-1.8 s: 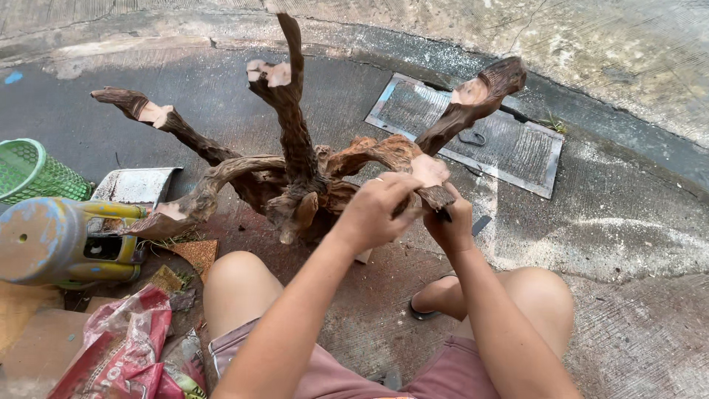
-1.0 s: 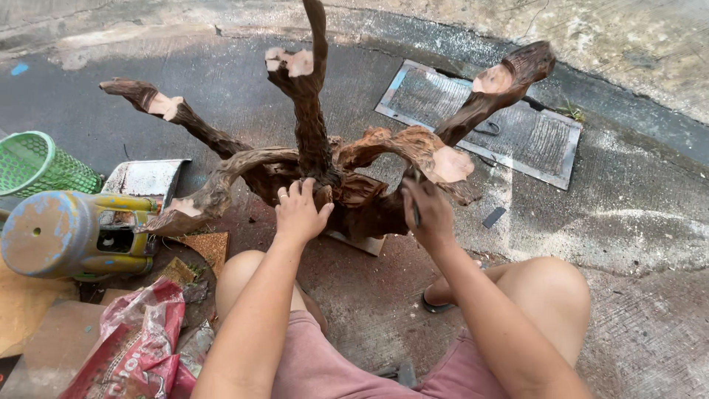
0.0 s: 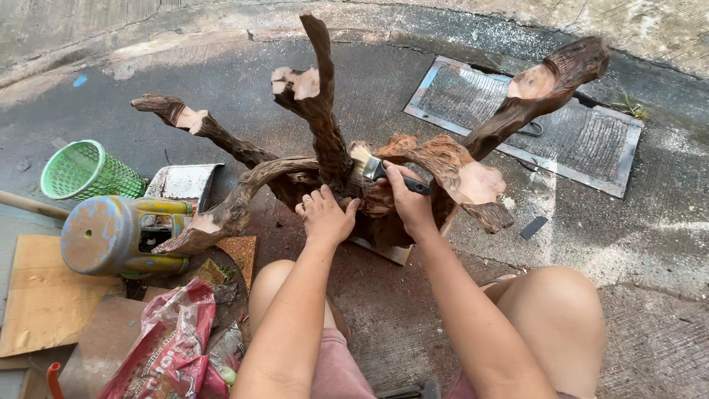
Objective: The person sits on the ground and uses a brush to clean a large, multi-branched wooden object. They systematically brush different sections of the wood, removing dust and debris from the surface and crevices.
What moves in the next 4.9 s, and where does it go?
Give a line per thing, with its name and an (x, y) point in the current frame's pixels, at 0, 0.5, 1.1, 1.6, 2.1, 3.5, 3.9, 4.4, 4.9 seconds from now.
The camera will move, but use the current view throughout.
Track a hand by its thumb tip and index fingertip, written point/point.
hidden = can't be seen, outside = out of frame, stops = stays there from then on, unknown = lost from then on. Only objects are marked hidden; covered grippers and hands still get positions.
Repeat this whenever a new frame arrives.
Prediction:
large branched wooden root: (346, 181) (340, 176) (348, 181) (347, 183) (349, 183) (354, 184) (356, 185) stops
black-handled paintbrush: (382, 171) (363, 200) (386, 189) (383, 199) (409, 221) (434, 247) (497, 237) (493, 237) (442, 239)
left hand: (359, 201)/(324, 190) (353, 227)/(321, 187) (359, 221)/(324, 190) (358, 223)/(326, 195) (358, 224)/(327, 195) (362, 221)/(330, 194) (362, 220)/(330, 194) (359, 220)/(328, 195) (354, 221)/(322, 193)
right hand: (389, 169)/(382, 163) (373, 195)/(370, 208) (385, 191)/(382, 183) (383, 201)/(377, 195) (405, 221)/(403, 221) (423, 242)/(431, 224) (489, 217)/(476, 215) (484, 220)/(475, 224) (439, 220)/(441, 205)

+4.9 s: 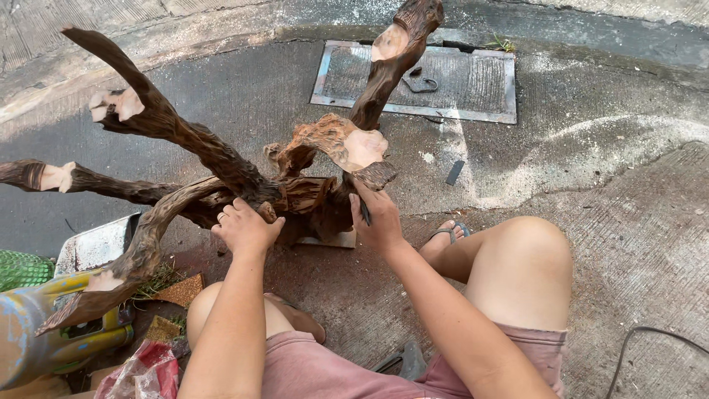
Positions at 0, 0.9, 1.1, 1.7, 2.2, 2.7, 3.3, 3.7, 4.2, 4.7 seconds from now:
large branched wooden root: (277, 191) (266, 186) (266, 185) (266, 187) (268, 188) (259, 194) (259, 214) (249, 203) (227, 203) (225, 211)
black-handled paintbrush: (363, 211) (337, 184) (334, 188) (343, 208) (383, 175) (383, 178) (383, 181) (310, 108) (231, 94) (279, 144)
left hand: (282, 223)/(240, 207) (288, 221)/(250, 206) (287, 221)/(250, 206) (287, 222)/(251, 207) (288, 212)/(242, 206) (283, 218)/(251, 223) (281, 240)/(253, 247) (251, 208)/(227, 228) (230, 218)/(191, 221) (247, 225)/(206, 221)
right hand: (354, 194)/(353, 179) (330, 190)/(335, 185) (322, 189)/(324, 201) (330, 209)/(345, 220) (367, 170)/(376, 183) (350, 174)/(380, 142) (349, 177)/(374, 147) (280, 118)/(284, 86) (203, 107)/(211, 82) (246, 141)/(251, 120)

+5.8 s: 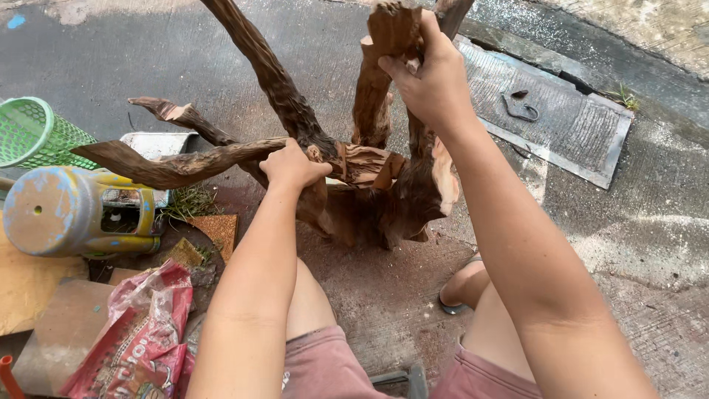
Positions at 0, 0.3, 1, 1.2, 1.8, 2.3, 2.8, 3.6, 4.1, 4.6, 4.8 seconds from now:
large branched wooden root: (346, 161) (325, 152) (299, 158) (324, 163) (329, 182) (345, 190) (346, 191) (339, 174) (347, 177) (348, 181) (347, 182)
black-handled paintbrush: (413, 64) (400, 59) (369, 46) (360, 42) (389, 195) (388, 171) (388, 177) (356, 168) (362, 221) (378, 180) (373, 172)
left hand: (326, 169)/(294, 153) (303, 159)/(274, 148) outside outside (355, 4)/(346, 36) (385, 23)/(373, 54) (391, 26)/(381, 57) (378, 27)/(369, 56) (378, 27)/(377, 51) stops
right hand: (383, 60)/(401, 34) (324, 43)/(319, 0) (306, 42)/(317, 28) (335, 50)/(320, 11) (371, 123)/(373, 119) (375, 99)/(379, 108) (386, 104)/(387, 111) (362, 92)/(379, 106) (370, 148)/(366, 163) (379, 101)/(381, 98) (373, 90)/(372, 94)

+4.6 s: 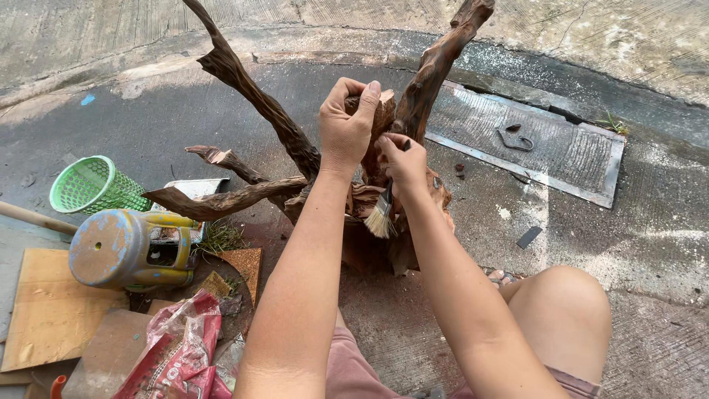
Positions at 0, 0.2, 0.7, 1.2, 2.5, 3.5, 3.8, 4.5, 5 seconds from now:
large branched wooden root: (357, 197) (355, 198) (355, 197) (358, 203) (361, 202) (379, 217) (379, 219) (384, 220) (376, 219)
black-handled paintbrush: (384, 203) (380, 197) (380, 200) (386, 276) (381, 178) (434, 171) (466, 112) (449, 134) (409, 206)
left hand: (375, 84)/(375, 99) (376, 84)/(374, 99) (375, 85)/(375, 100) (373, 82)/(367, 104) (385, 92)/(382, 105) (402, 99)/(395, 119) (405, 101)/(399, 120) (409, 107)/(403, 124) (406, 107)/(400, 124)
right hand: (381, 138)/(383, 136) (376, 130)/(376, 133) (376, 136)/(375, 142) (405, 220)/(384, 242) (385, 189)/(376, 197) (446, 182)/(436, 175) (477, 152)/(474, 129) (468, 156)/(458, 138) (420, 222)/(418, 208)

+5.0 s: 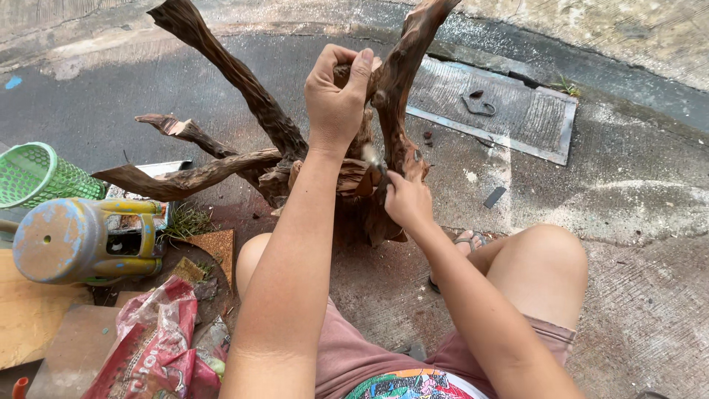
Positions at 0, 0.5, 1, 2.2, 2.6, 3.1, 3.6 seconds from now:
large branched wooden root: (346, 175) (346, 169) (306, 166) (330, 180) (336, 182) (349, 185) (300, 182)
black-handled paintbrush: (379, 170) (363, 156) (363, 214) (383, 201) (372, 222) (415, 193) (377, 214)
left hand: (368, 53)/(363, 72) (371, 53)/(365, 74) (385, 61)/(380, 79) (397, 100)/(394, 86) (381, 78)/(372, 67) (393, 83)/(383, 73) (408, 95)/(399, 82)
right hand: (390, 184)/(388, 171) (368, 171)/(366, 155) (382, 234)/(368, 218) (394, 209)/(390, 202) (384, 230)/(382, 221) (425, 178)/(431, 200) (372, 229)/(375, 225)

